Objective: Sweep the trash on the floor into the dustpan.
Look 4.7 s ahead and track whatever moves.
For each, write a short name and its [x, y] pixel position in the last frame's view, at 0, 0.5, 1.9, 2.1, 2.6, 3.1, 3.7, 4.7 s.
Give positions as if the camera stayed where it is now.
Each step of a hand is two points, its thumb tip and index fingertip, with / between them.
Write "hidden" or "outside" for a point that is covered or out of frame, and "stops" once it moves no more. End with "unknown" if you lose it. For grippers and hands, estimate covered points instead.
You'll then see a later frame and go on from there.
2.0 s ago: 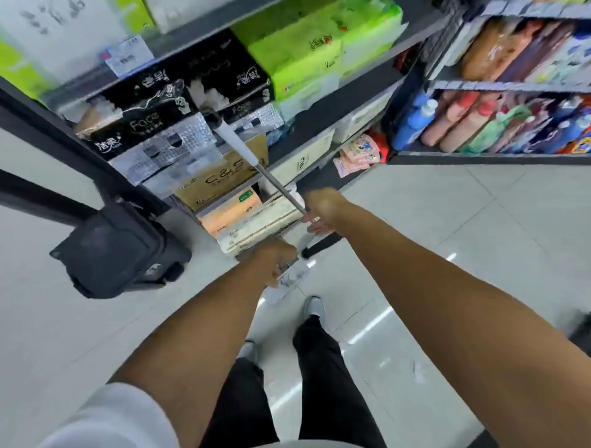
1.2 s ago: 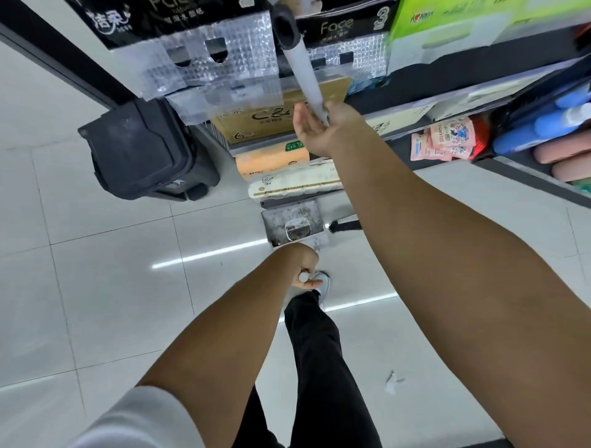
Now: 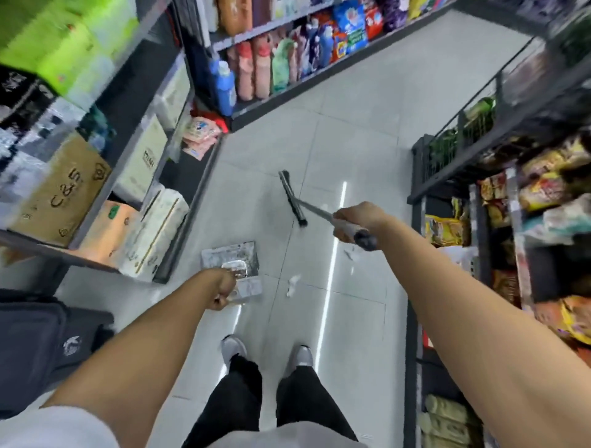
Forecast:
broom with metal handle and black bristles: [321, 213] [425, 253] [386, 293] [416, 297] [388, 320] [366, 318] [386, 283] [358, 325]
gray long-handled dustpan: [233, 270] [318, 301] [296, 331] [302, 337] [291, 346] [260, 355] [288, 345] [302, 344]
left hand: [217, 291]/[236, 286] [295, 329]/[294, 333] [283, 368]/[269, 361] [288, 362]/[273, 358] [265, 380]/[256, 377] [239, 387]/[238, 367] [270, 372]/[261, 362] [302, 370]/[289, 368]
right hand: [339, 217]/[340, 219] [436, 284]/[435, 293] [405, 328]/[406, 342] [444, 326]/[442, 337] [377, 349]/[373, 344] [373, 363]/[371, 360] [400, 315]/[394, 318] [384, 373]/[379, 382]

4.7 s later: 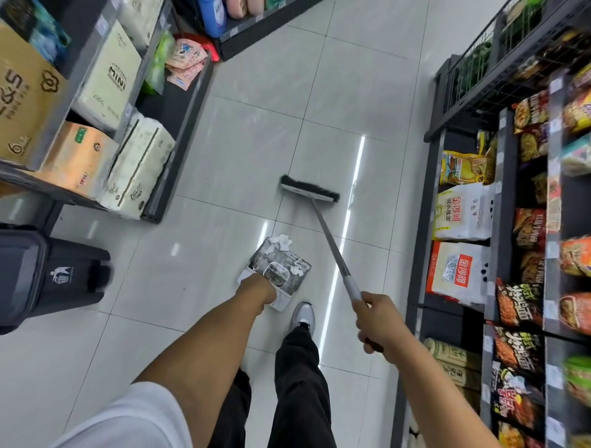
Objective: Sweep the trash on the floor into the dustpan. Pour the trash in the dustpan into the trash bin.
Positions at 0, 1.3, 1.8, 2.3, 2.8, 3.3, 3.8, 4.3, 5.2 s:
broom with metal handle and black bristles: [332, 245] [332, 335] [132, 381] [53, 321] outside outside outside outside outside
gray long-handled dustpan: [276, 272] [271, 289] [129, 378] [63, 385] [5, 401] outside outside outside outside
left hand: [273, 297]/[262, 295] [257, 314]/[250, 315] outside outside outside outside outside outside outside
right hand: [358, 296]/[352, 306] [388, 419]/[377, 417] [209, 424]/[199, 438] [97, 290]/[96, 284] outside outside outside outside outside

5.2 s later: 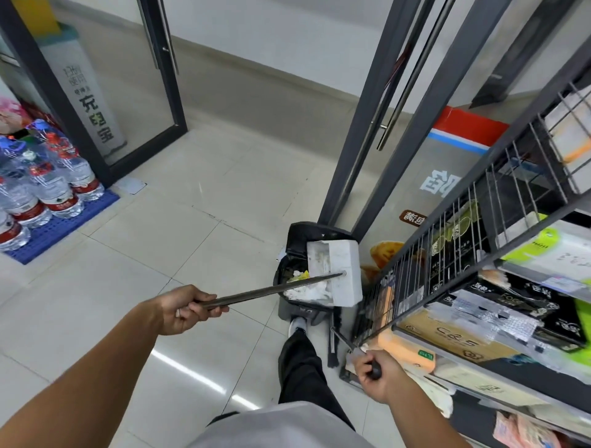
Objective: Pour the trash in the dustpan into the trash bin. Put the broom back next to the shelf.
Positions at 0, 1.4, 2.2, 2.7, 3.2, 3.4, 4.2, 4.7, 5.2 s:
broom with metal handle and black bristles: [346, 342] [341, 361] [349, 397] outside outside outside [587, 434] [529, 384] [506, 393]
gray long-handled dustpan: [332, 273] [323, 284] [333, 321] outside outside outside [439, 437] [429, 427] [424, 436]
left hand: [215, 300]/[226, 311] [232, 336]/[237, 346] [189, 381]/[189, 392] outside outside outside [427, 442]/[424, 436] outside outside
right hand: [363, 355]/[362, 352] [359, 373]/[359, 374] [368, 409]/[372, 409] outside outside outside outside [530, 325]/[529, 340] [521, 347]/[524, 333]

